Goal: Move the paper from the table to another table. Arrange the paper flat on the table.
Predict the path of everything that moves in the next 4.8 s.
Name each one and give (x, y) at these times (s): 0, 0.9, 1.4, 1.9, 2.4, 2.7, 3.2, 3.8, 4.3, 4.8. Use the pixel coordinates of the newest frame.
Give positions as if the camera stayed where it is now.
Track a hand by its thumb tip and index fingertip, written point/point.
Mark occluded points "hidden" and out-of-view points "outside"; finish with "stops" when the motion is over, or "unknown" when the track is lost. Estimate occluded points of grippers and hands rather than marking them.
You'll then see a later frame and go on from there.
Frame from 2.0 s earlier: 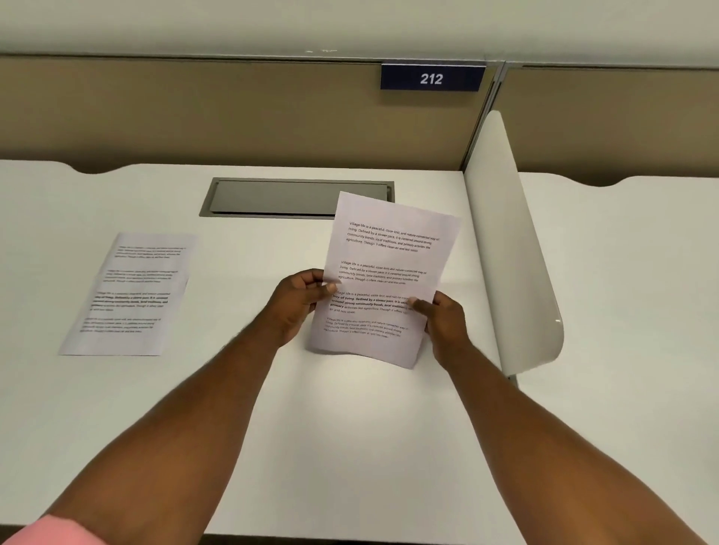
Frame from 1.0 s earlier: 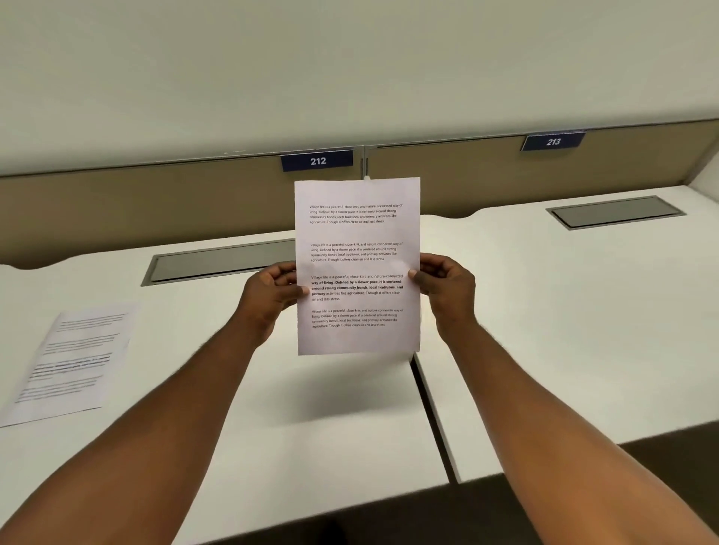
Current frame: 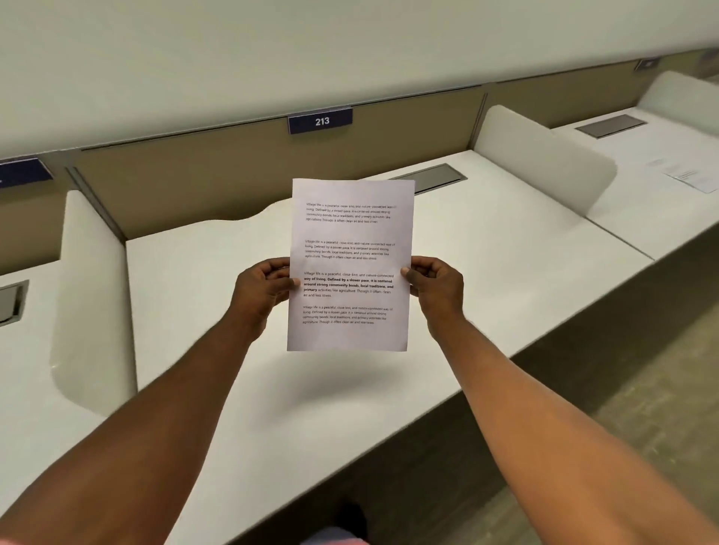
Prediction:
printed white paper sheet: (351, 265) (421, 280) (431, 289) (433, 291) (436, 291) (436, 291) (436, 291) (436, 291) hidden hidden
left hand: (301, 284)/(301, 265) (392, 296)/(389, 298) (403, 299)/(405, 303) (405, 303)/(398, 300) (417, 299)/(389, 293) (430, 306)/(388, 297) (419, 335)/(362, 334) (247, 544)/outside unknown
right hand: (408, 272)/(410, 263) (448, 267)/(448, 260) (456, 276)/(453, 269) (458, 280)/(456, 271) (463, 278)/(460, 267) (466, 284)/(460, 260) (438, 302)/(425, 266) (287, 428)/(253, 357) outside outside

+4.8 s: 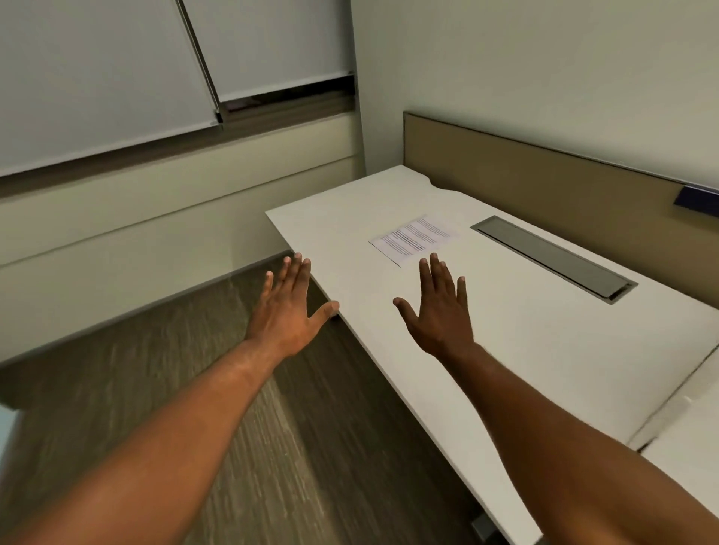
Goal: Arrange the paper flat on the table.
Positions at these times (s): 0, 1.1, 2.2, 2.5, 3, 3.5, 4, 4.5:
printed white paper sheet: (412, 239) (412, 239) (412, 236) (414, 236) (411, 232) (408, 208) (430, 222) (451, 275)
left hand: (333, 298)/(302, 255) (371, 215)/(366, 200) (400, 228)/(395, 222) (407, 222)/(399, 228) (403, 219)/(406, 220) (396, 203)/(405, 206) (407, 208)/(412, 207) (425, 256)/(428, 250)
right hand: (398, 294)/(424, 258) (403, 228)/(427, 217) (408, 247)/(429, 242) (408, 247)/(429, 243) (411, 247)/(434, 243) (423, 232)/(436, 241) (442, 238)/(447, 237) (473, 291)/(479, 292)

